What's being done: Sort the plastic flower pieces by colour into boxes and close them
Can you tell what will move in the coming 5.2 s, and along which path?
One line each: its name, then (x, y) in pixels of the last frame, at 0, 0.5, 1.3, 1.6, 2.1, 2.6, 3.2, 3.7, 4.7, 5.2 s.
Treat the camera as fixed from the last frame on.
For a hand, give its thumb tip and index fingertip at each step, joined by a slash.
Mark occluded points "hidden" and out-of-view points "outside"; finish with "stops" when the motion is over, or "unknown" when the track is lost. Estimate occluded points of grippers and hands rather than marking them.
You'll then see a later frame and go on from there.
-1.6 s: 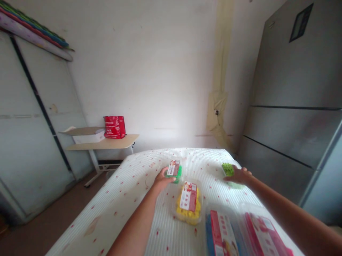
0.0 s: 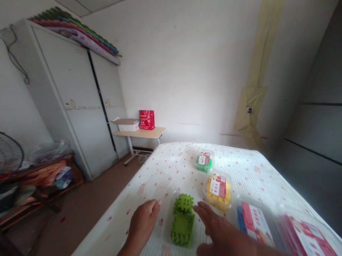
clear box of lime green pieces: (182, 220) (182, 220) (182, 220) (182, 220) (182, 220) (182, 220) (182, 220) (182, 220) (182, 220) (195, 234)
clear plastic lid: hidden (141, 205) (159, 178) (173, 199) (180, 214) (181, 224) (181, 226) (178, 229) (177, 231) (178, 226)
left hand: (161, 204)/(160, 211) (149, 202)/(150, 199) (139, 185)/(141, 183) (154, 209)/(155, 219) (158, 221)/(150, 237) (161, 242)/(158, 254) (167, 196)/(166, 201) (167, 196)/(167, 200) (168, 197)/(168, 201) (166, 218)/(165, 214)
right hand: (206, 255)/(192, 208) (207, 208)/(200, 193) (190, 170)/(186, 158) (191, 174)/(184, 169) (192, 183)/(186, 184) (186, 191)/(181, 194) (186, 194)/(185, 195) (187, 196)/(184, 195) outside/(175, 219) (191, 243)/(194, 211)

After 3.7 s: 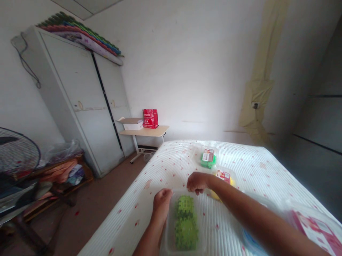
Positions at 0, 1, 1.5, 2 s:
clear box of lime green pieces: (185, 224) (185, 224) (199, 224) (249, 217)
clear plastic lid: (184, 222) (182, 224) (184, 219) (193, 198)
left hand: (173, 191)/(173, 195) (173, 192)/(173, 196) (172, 212)/(170, 208) (186, 198)/(181, 183)
right hand: (191, 192)/(189, 191) outside/(180, 212) (197, 235)/(199, 206) (208, 215)/(206, 199)

